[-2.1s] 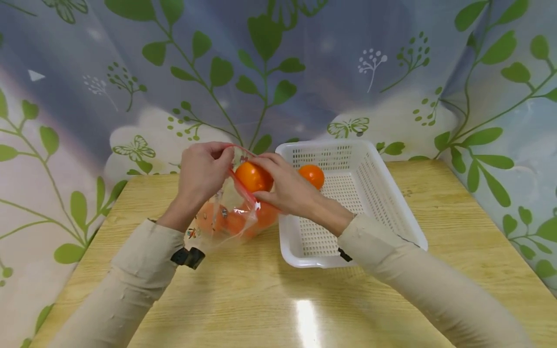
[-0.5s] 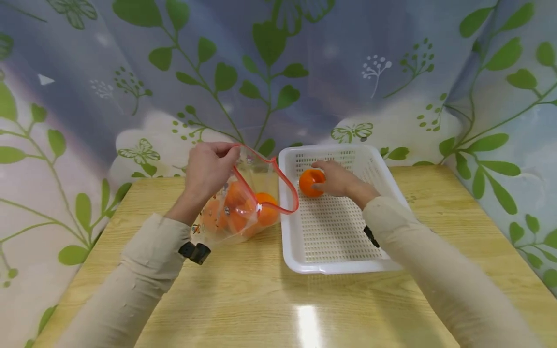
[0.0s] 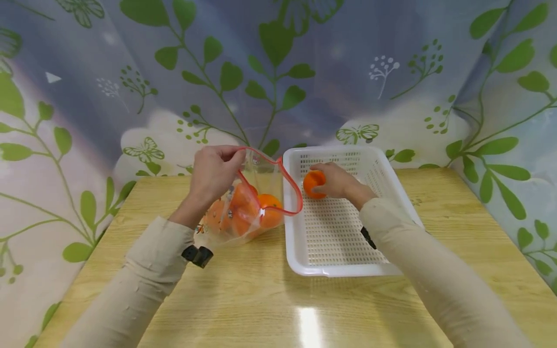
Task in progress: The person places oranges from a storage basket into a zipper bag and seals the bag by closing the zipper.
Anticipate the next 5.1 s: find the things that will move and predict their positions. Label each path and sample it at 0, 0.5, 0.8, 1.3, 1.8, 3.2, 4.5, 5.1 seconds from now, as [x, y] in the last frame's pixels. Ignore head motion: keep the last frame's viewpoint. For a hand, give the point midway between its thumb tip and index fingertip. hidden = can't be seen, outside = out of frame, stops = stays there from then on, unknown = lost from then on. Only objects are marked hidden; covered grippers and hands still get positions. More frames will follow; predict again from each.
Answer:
orange: [316, 184] [314, 184] [315, 186] [317, 186] [318, 184] [315, 171] [262, 187] [245, 191]
right hand: [310, 178] [305, 181] [308, 184] [310, 181] [310, 178] [309, 167] [259, 181] [268, 183]

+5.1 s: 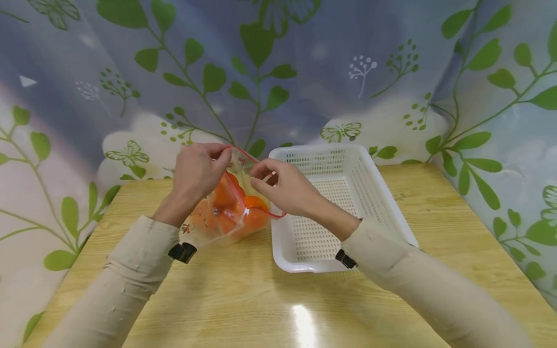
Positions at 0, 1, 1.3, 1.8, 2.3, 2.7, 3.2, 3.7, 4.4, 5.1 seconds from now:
left hand: [234, 151] [222, 147] [200, 151] [182, 167] [186, 157] [235, 152] [252, 163] [250, 166] [222, 173] [218, 177]
right hand: [252, 182] [256, 207] [259, 182] [255, 149] [253, 154] [250, 157] [255, 163] [256, 168] [263, 170] [270, 169]

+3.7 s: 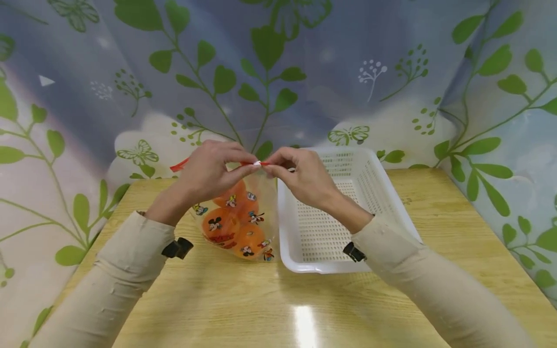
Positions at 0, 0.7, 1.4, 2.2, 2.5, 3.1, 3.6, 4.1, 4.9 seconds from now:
clear cartoon-printed zipper bag with red seal: [238, 212] [237, 214] [240, 213] [238, 213] [237, 214] [218, 224] [220, 234] [219, 225] [220, 219]
left hand: [260, 167] [231, 173] [227, 178] [194, 181] [177, 185] [142, 190] [167, 186] [171, 173] [216, 229]
right hand: [266, 170] [273, 172] [280, 171] [292, 173] [295, 172] [289, 179] [279, 181] [277, 168] [221, 232]

